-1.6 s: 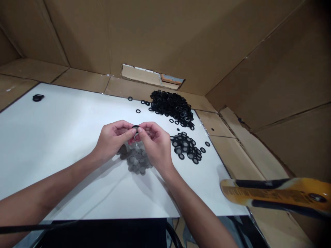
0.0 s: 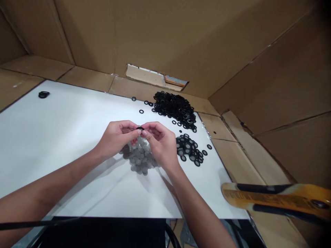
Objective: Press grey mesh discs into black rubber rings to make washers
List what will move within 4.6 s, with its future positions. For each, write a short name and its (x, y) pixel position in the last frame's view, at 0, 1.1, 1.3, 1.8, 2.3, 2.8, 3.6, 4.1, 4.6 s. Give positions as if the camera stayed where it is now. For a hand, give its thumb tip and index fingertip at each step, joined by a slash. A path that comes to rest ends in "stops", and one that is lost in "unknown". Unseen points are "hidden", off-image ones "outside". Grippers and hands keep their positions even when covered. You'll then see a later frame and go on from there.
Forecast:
right hand: (143, 131)/(142, 129) (142, 131)/(143, 134) (142, 131)/(145, 135) (142, 132)/(143, 136) (143, 131)/(144, 135) (140, 131)/(141, 133) (144, 130)/(144, 132) (143, 133)/(143, 136) (140, 131)/(142, 133)

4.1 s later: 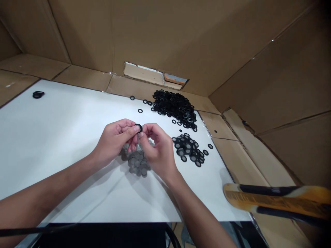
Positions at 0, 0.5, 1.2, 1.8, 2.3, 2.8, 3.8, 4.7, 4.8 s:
black rubber ring with mesh disc: (139, 128) (137, 127) (140, 135) (139, 134) (137, 127) (139, 130) stops
left hand: (142, 127)/(138, 132) (142, 126)/(138, 132) (144, 140)/(141, 142) (144, 136)/(142, 141) (140, 127)/(139, 130) (144, 132)/(140, 135) (142, 128)/(139, 129) (143, 131)/(141, 135) (142, 131)/(140, 134)
right hand: (140, 133)/(141, 137) (138, 132)/(139, 134) (142, 140)/(143, 141) (141, 136)/(144, 139) (139, 131)/(140, 135) (143, 128)/(143, 130) (141, 129)/(141, 133) (142, 132)/(143, 137) (141, 132)/(143, 138)

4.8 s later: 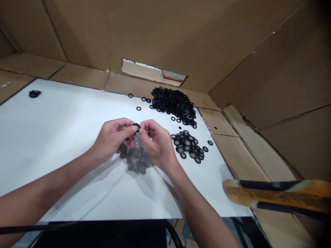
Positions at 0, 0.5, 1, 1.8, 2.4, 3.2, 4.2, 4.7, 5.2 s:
black rubber ring with mesh disc: (136, 127) (134, 124) (134, 124) (135, 127) (135, 126) (135, 128) (139, 129) (185, 135) hidden
left hand: (140, 128)/(138, 131) (139, 124)/(136, 128) (139, 124)/(136, 127) (142, 128)/(137, 131) (140, 127)/(137, 129) (141, 128)/(137, 130) (143, 130)/(140, 131) (185, 136)/(182, 132) (159, 110)/(160, 104)

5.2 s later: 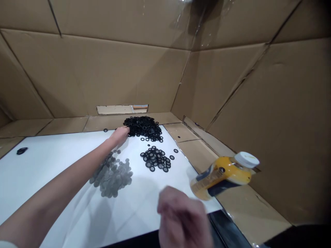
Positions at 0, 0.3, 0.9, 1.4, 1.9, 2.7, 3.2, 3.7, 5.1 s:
black rubber ring: hidden hidden (98, 152) (100, 155) (102, 156) (102, 157) (103, 165) (101, 157) (103, 163)
grey mesh disc: hidden hidden hidden (113, 168) (108, 161) (104, 159) (102, 159) (101, 159) hidden
left hand: (131, 136)/(131, 131) (132, 134)/(132, 129) (96, 150)/(98, 152) (98, 154)/(100, 157) (101, 155)/(103, 157) (104, 159)/(105, 162) (106, 167)/(105, 169) (102, 157)/(103, 159) (105, 163)/(105, 168)

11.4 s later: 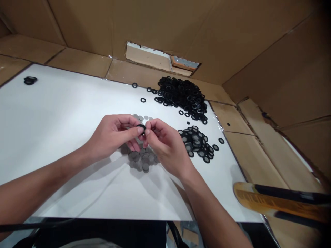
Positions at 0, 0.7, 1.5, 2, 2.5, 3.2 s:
black rubber ring: (142, 129) (141, 126) (142, 125) (141, 126) (140, 126) (208, 143)
left hand: (146, 131)/(144, 133) (146, 126)/(144, 129) (146, 125)/(142, 129) (145, 126)/(141, 130) (144, 126)/(140, 130) (143, 131)/(144, 127)
right hand: (144, 129)/(146, 134) (145, 127)/(147, 131) (143, 128)/(146, 132) (143, 127)/(146, 132) (142, 128)/(145, 132) (211, 141)/(212, 147)

